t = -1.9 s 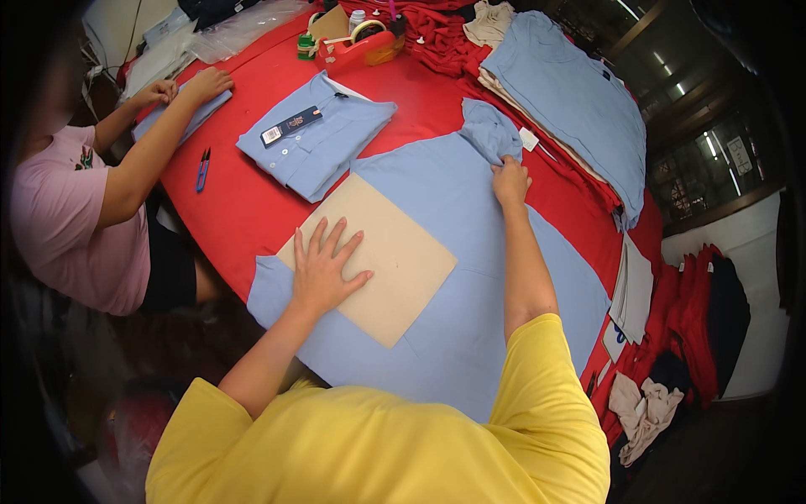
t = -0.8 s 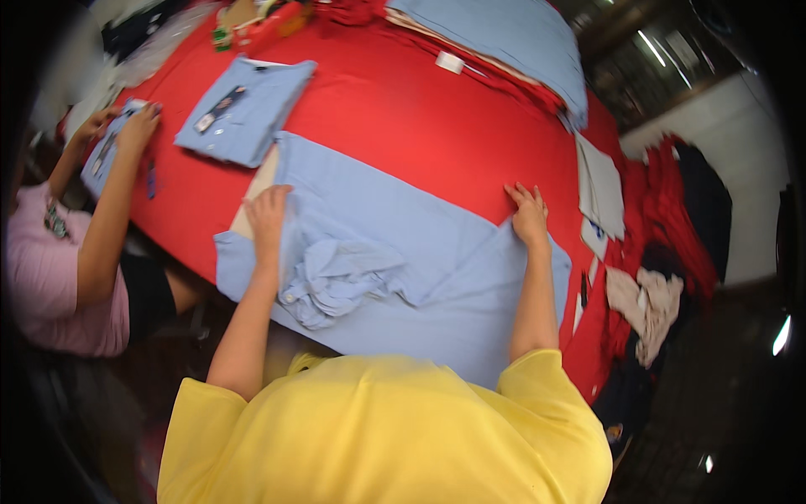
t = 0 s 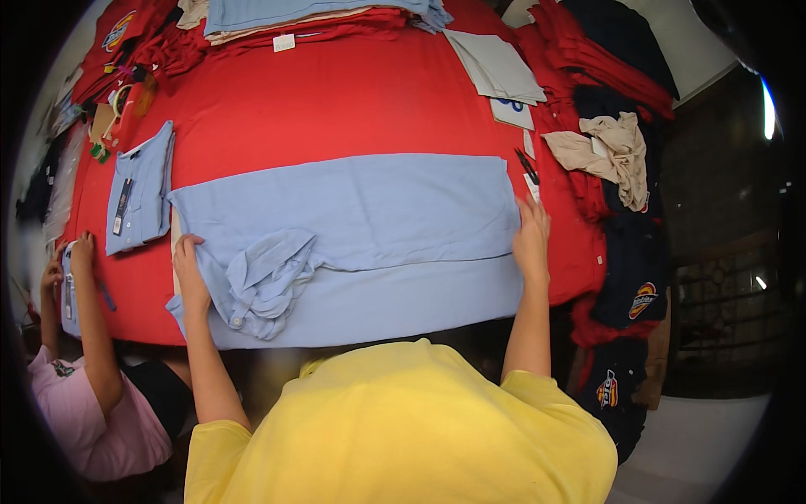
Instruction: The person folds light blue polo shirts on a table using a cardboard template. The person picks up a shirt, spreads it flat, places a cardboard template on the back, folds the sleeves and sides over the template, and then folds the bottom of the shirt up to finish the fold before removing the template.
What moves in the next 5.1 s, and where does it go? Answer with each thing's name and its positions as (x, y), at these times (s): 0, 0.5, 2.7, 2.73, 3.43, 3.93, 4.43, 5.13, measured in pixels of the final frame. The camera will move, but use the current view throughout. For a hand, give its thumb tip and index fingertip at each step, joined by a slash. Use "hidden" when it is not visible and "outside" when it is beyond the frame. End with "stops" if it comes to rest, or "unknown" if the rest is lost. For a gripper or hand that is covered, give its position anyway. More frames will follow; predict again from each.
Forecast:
light blue polo shirt: (353, 246) (337, 253) (299, 258) (296, 259) (276, 274) (283, 222) stops
cardboard folding template: (176, 233) (177, 234) (224, 274) (225, 276) (206, 280) (180, 221) stops
left hand: (200, 259)/(198, 242) (197, 274)/(197, 250) (213, 275)/(211, 260) (212, 274)/(211, 260) (190, 238)/(211, 259) (203, 250)/(207, 228) (189, 278)/(181, 272) (204, 233)/(193, 213)
right hand: (513, 222)/(518, 196) (490, 201)/(516, 187) (314, 320)/(317, 315) (301, 357)/(305, 355) (285, 361)/(303, 352) (272, 233)/(273, 228) (260, 257)/(261, 217) (259, 259)/(260, 218)

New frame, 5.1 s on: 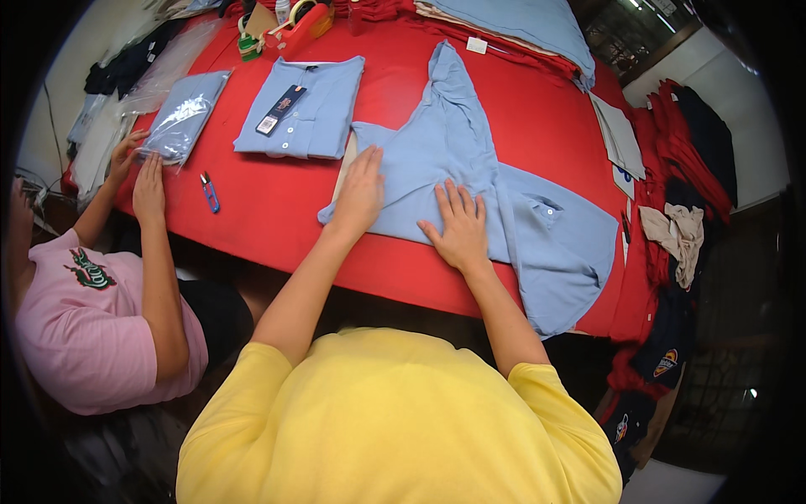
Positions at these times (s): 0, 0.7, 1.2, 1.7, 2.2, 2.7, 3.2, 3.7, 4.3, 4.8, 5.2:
light blue polo shirt: (472, 202) (497, 214) (505, 219) (512, 220) (499, 219) (475, 203) (474, 197) (503, 206) (500, 210) stops
left hand: (381, 176)/(380, 153) (377, 159)/(364, 150) (367, 156)/(356, 151) (370, 156)/(359, 150) (367, 155)/(357, 149) (371, 169)/(371, 140) (369, 179)/(377, 140) (361, 183)/(375, 178) (355, 191)/(367, 183) (363, 188)/(368, 173) (354, 184)/(367, 174)
right hand: (424, 222)/(442, 187) (594, 293)/(598, 286) (590, 243)/(597, 237) (604, 236)/(608, 224) (604, 219)/(606, 216) (497, 112)/(482, 104) (494, 65)/(490, 56) (561, 238)/(546, 228) (548, 254)/(547, 247) (448, 218)/(450, 213) (486, 225)/(483, 205)

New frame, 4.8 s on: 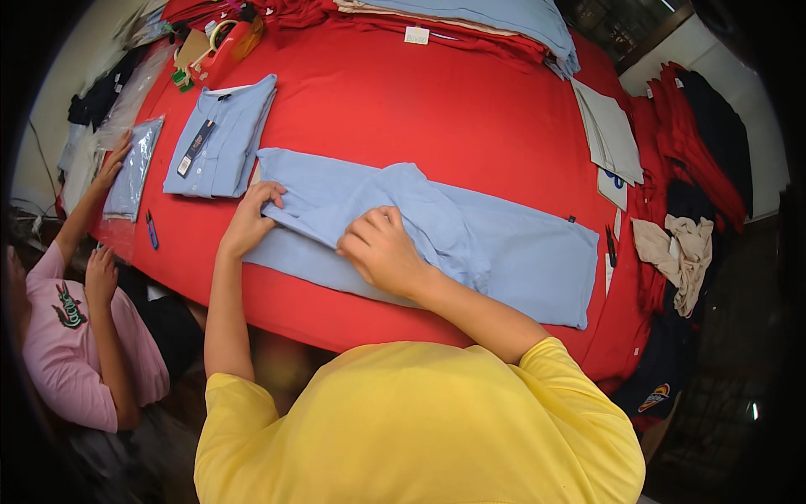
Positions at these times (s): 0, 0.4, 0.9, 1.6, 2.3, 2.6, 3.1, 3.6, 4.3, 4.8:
light blue polo shirt: (422, 236) (420, 241) (434, 245) (434, 245) (389, 238) (385, 234) (347, 224) (316, 223) (417, 225) (426, 224)
left hand: (275, 220)/(277, 205) (265, 217)/(277, 206) (391, 238)/(395, 211) (479, 282)/(494, 256) (443, 253)/(415, 184) (423, 258)/(425, 223) (350, 214)/(344, 194) (256, 205)/(239, 203) (366, 265)/(351, 259) (374, 281)/(368, 270)
right hand: (348, 255)/(348, 250) (397, 261)/(394, 238) (497, 273)/(509, 267) (584, 290)/(593, 283) (526, 263)/(525, 253) (498, 265)/(508, 268) (442, 266)/(424, 225) (377, 241)/(389, 212) (433, 190)/(455, 153) (424, 191)/(444, 153)

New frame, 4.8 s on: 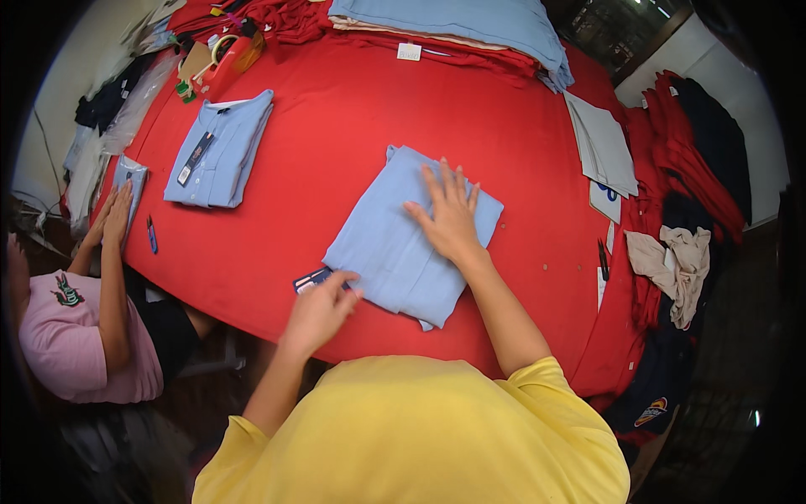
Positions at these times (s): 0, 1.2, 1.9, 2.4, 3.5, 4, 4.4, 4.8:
light blue polo shirt: (409, 237) (406, 236) (379, 184) (381, 186) (383, 187) (378, 188) (374, 189) (382, 185)
left hand: (358, 292)/(354, 281) (388, 150)/(378, 147) (326, 224)/(313, 221) (326, 232)/(328, 232) (338, 237)/(316, 214) (396, 259)/(411, 228) (395, 259)/(401, 222) (336, 246)/(318, 237)
right hand: (408, 205)/(428, 167) (401, 243)/(423, 200) (405, 186)/(423, 157) (436, 239)/(436, 240) (422, 242)/(440, 233) (397, 186)/(413, 142) (385, 161)/(401, 128) (434, 238)/(455, 237)

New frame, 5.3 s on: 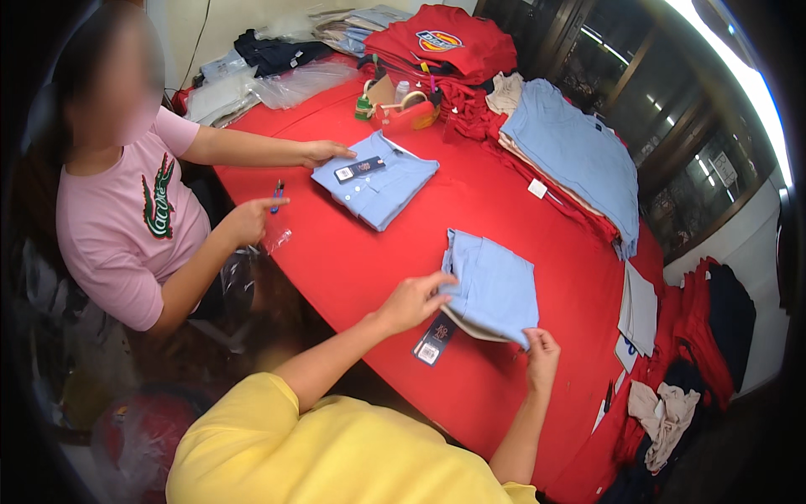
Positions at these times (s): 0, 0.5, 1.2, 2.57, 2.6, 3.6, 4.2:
light blue polo shirt: (491, 287) (489, 355) (470, 342) (466, 348) (466, 347) (474, 344) (467, 341)
cardboard folding template: (472, 329) (526, 309) (498, 291) (516, 315) (519, 316) (504, 298) (503, 296)
left hand: (450, 299)/(453, 280) (488, 278)/(484, 279) (476, 258)/(471, 257) (517, 317)/(520, 309) (518, 316)/(520, 308) (452, 279)/(444, 271) (467, 273)/(476, 263)
right hand: (529, 332)/(525, 331) (573, 329)/(570, 327) (528, 295)/(533, 286) (535, 317)/(540, 315) (537, 315)/(542, 314) (539, 333)/(548, 333) (530, 327)/(527, 317)

